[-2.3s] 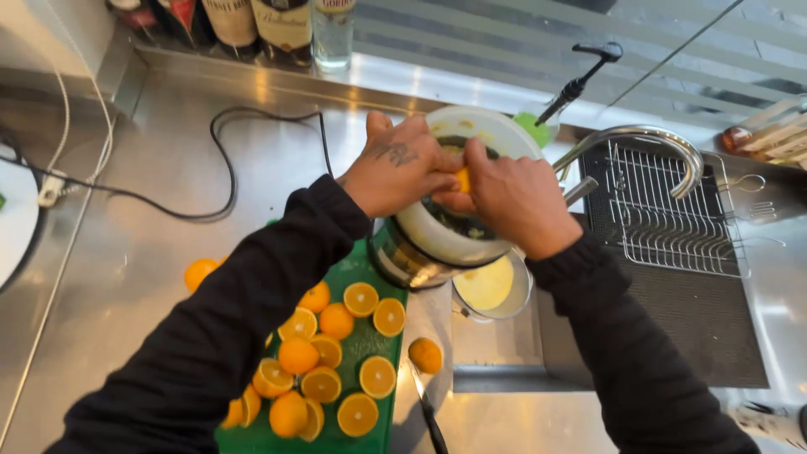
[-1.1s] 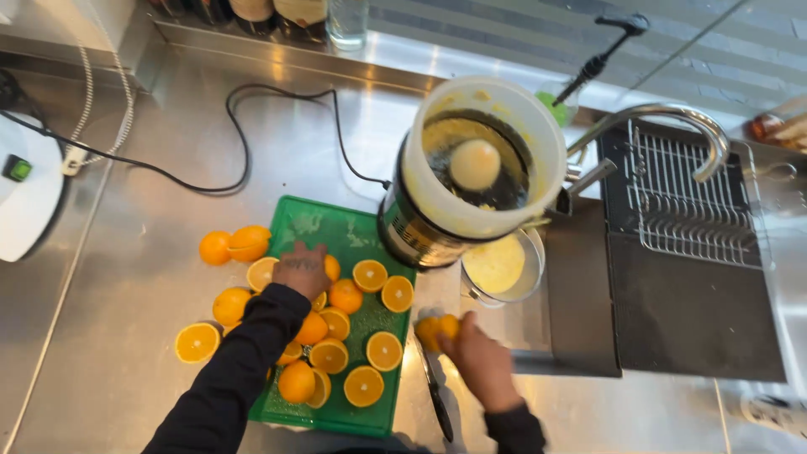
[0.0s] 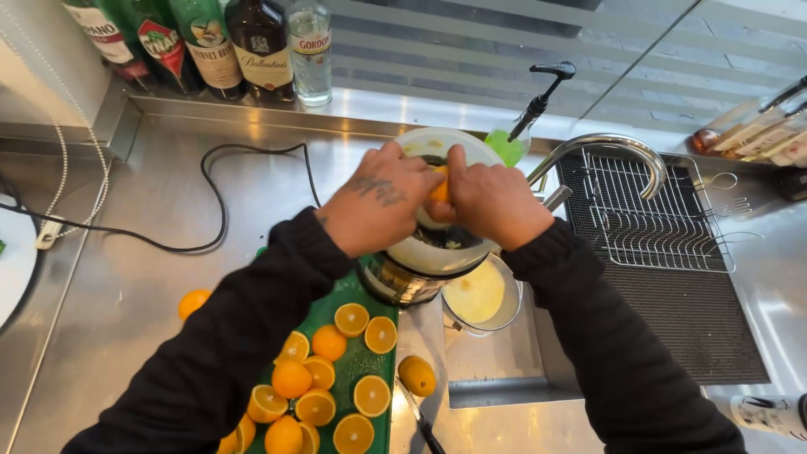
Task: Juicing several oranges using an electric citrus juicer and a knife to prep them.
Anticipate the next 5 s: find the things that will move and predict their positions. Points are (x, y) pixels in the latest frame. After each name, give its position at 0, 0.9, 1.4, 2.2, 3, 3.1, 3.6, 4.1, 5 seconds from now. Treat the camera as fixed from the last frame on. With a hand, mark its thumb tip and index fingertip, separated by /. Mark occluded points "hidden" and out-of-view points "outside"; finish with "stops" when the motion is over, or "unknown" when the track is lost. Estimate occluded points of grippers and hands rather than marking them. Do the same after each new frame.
orange half: (439, 185) (429, 191) (449, 169) hidden (402, 301) stops
orange half: (381, 334) (381, 334) (381, 334) (412, 350) (433, 182) (437, 186) (428, 187) (494, 256) (416, 372)
orange half: (352, 319) (352, 319) (352, 319) hidden hidden hidden hidden hidden (462, 264)
left hand: (417, 200)/(439, 174) (422, 180)/(416, 180) (423, 179)/(423, 158) (408, 379)/(408, 320) (424, 182)/(428, 171) (425, 184)/(429, 173) (421, 180)/(424, 179) (398, 294)/(402, 289) (459, 295)/(474, 247)
right hand: (435, 197)/(467, 165) (409, 193)/(447, 180) (440, 191)/(476, 172) (419, 356)/(425, 342) (413, 200)/(453, 170) (416, 200)/(455, 172) (407, 199)/(451, 176) (469, 268)/(505, 252) (454, 294)/(478, 257)

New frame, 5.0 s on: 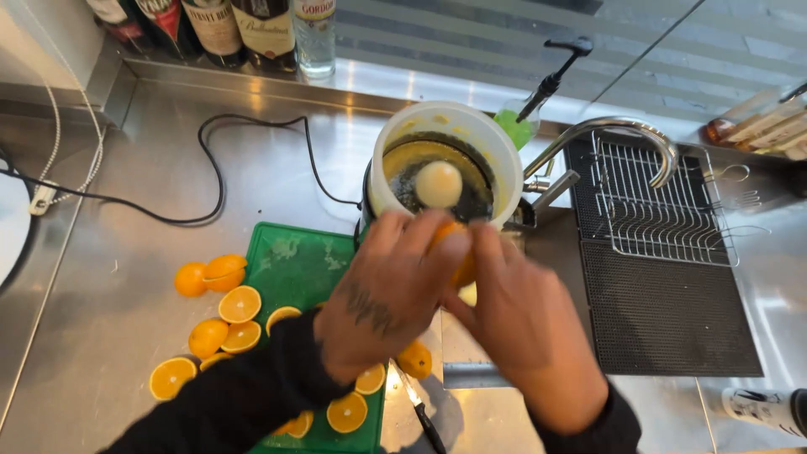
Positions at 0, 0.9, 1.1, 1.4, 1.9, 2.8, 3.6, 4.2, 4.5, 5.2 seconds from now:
orange half: (454, 250) (432, 165) (434, 159) (429, 154) (429, 141) hidden (400, 300) (400, 300) (400, 300) hidden
orange half: (320, 317) (320, 317) (320, 317) (320, 317) (320, 317) (378, 317) (431, 168) (419, 169) (424, 147) (403, 316)
orange half: (284, 322) (284, 322) (284, 322) (284, 322) (284, 322) (284, 322) (284, 322) (284, 322) (284, 322) (329, 310)
left hand: (449, 280)/(463, 231) (423, 162)/(431, 153) (422, 168)/(425, 157) (418, 163)/(419, 155) (416, 157)/(415, 150) (360, 344)/(361, 284) (418, 170)/(429, 160) (406, 171)/(412, 169) (392, 169)/(392, 136) (289, 329)/(273, 326)
right hand: (445, 280)/(469, 243) (416, 185)/(456, 156) (415, 184)/(454, 157) (404, 178)/(447, 157) (419, 158)/(454, 146) (366, 352)/(389, 309) (409, 190)/(444, 155) (398, 190)/(438, 160) (418, 169)/(458, 146) (390, 331)/(427, 315)

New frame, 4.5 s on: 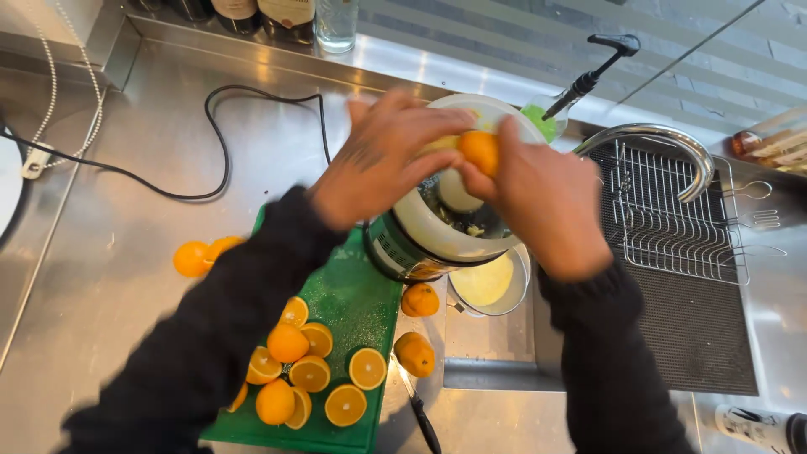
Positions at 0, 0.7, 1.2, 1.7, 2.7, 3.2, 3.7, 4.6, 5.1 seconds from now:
orange half: (479, 151) (419, 312) (421, 314) (424, 316) (424, 316) (424, 316) hidden hidden hidden
orange half: (293, 311) (358, 309) (461, 305) (477, 184) (465, 179) (476, 306) (421, 319) (426, 309) (426, 309)
orange half: (288, 342) (288, 342) (288, 342) (288, 342) (288, 342) hidden hidden (476, 183) (474, 182)
left hand: (443, 173)/(447, 137) (302, 317)/(286, 312) (460, 353)/(449, 295) (460, 182)/(483, 158) (455, 169)/(456, 168) (343, 336)/(332, 289) (334, 361)/(309, 329) (465, 184)/(484, 162) (468, 178)/(469, 163)
right hand: (467, 173)/(513, 151) (404, 325)/(441, 311) (438, 338)/(459, 279) (461, 195)/(500, 163) (440, 186)/(487, 176) (465, 314)/(496, 302) (414, 335)/(446, 319) (458, 191)/(502, 154) (460, 189)/(493, 161)

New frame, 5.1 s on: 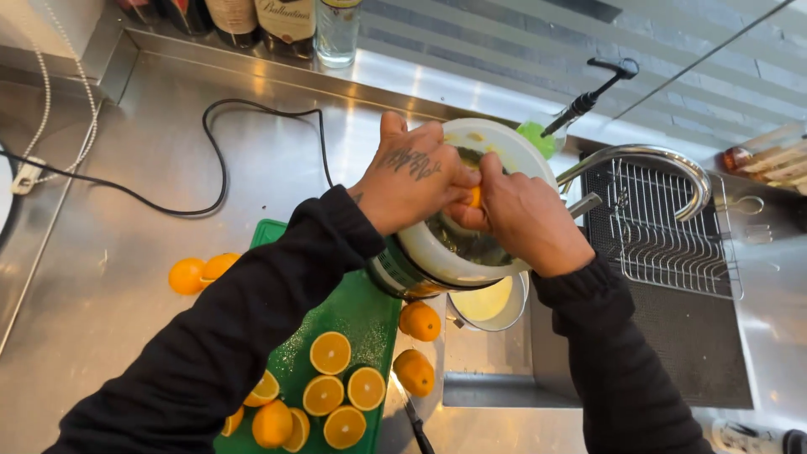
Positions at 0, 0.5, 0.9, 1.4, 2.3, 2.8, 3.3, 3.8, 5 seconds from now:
orange half: (473, 195) (470, 200) (511, 305) (435, 353) (432, 345) stops
orange half: (330, 352) (330, 352) (330, 352) (341, 349) (474, 183) (464, 183) (473, 170) (412, 365) (409, 365)
orange half: (366, 388) (366, 388) (366, 388) (366, 388) (366, 388) (366, 388) (366, 388) (379, 378) (472, 178)
left hand: (468, 192)/(469, 177) (466, 186)/(462, 181) (361, 311)/(375, 267) (349, 369)/(333, 337) (463, 192)/(463, 183) (453, 184)/(447, 182) (460, 175)/(462, 173) (379, 397)/(375, 361) (463, 190)/(471, 168)
right hand: (459, 201)/(492, 175) (468, 188)/(494, 173) (490, 318)/(527, 302) (443, 382)/(457, 342) (451, 208)/(495, 169) (440, 204)/(487, 176) (456, 184)/(492, 173) (406, 385)/(434, 361) (454, 207)/(490, 169)

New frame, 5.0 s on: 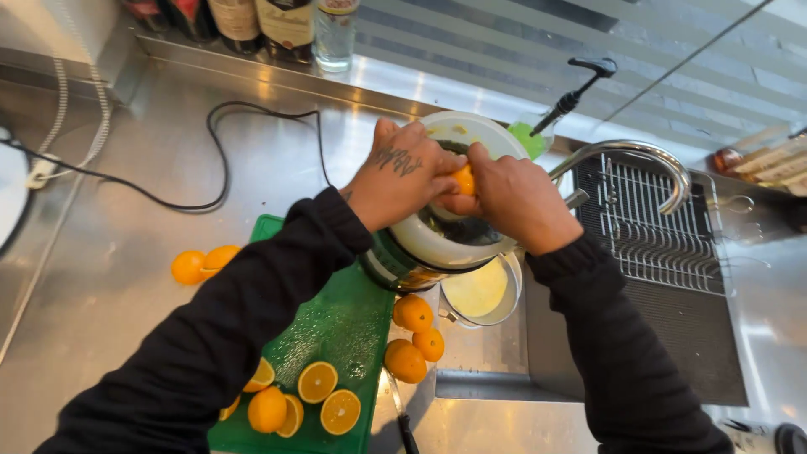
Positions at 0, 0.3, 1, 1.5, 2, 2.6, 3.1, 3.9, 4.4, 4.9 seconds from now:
orange half: (414, 313) (414, 313) (414, 313) (414, 313) (419, 327) (453, 331) outside hidden hidden hidden
orange half: (406, 361) (406, 361) (406, 361) (423, 375) (394, 373) (420, 410) hidden hidden hidden hidden
orange half: (463, 179) (459, 182) (463, 173) (432, 346) (433, 339) (462, 346) outside hidden hidden hidden
orange half: (340, 411) (340, 411) (340, 411) (340, 411) (340, 411) (340, 411) (340, 411) (435, 389) (478, 197) (462, 191)
left hand: (452, 187)/(459, 167) (448, 181)/(450, 178) (461, 180)/(462, 160) (419, 397)/(425, 354) (410, 398)/(391, 359) (439, 443)/(423, 396) outside (445, 447)/(446, 391) (472, 205)/(487, 178) (456, 188)/(457, 183)
right hand: (445, 203)/(477, 168) (435, 202)/(474, 172) (451, 188)/(489, 174) (431, 363)/(443, 337) (436, 361)/(443, 330) (460, 365)/(471, 341) outside (444, 411)/(438, 386) (456, 218)/(502, 178) (443, 203)/(483, 180)

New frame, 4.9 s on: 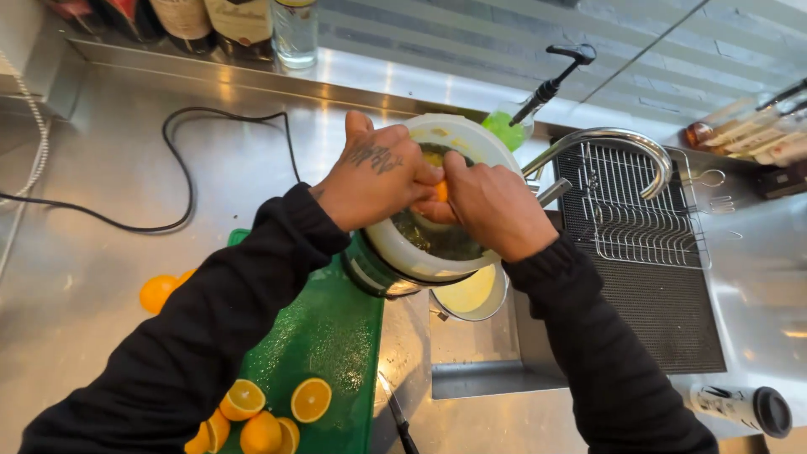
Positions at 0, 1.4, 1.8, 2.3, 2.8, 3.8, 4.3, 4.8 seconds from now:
orange half: (440, 190) (367, 350) (367, 350) (367, 350) (367, 350) hidden hidden hidden
orange half: (310, 400) (414, 356) (461, 194) (446, 185) (446, 195) (359, 352) stops
orange half: (261, 434) (261, 434) (261, 434) (261, 434) (261, 434) (255, 431) (435, 311) (464, 178)
left hand: (433, 192)/(434, 185) (420, 413)/(399, 362) (446, 212)/(454, 181) (440, 181)/(439, 173) (442, 178)/(435, 171) outside/(249, 417) (385, 420)/(346, 326) (452, 193)/(456, 176)
right hand: (421, 208)/(461, 181) (409, 377)/(404, 342) (442, 212)/(487, 174) (431, 197)/(466, 171) (456, 181)/(470, 175) (319, 419)/(338, 386) (424, 358)/(437, 285) (434, 207)/(474, 169)

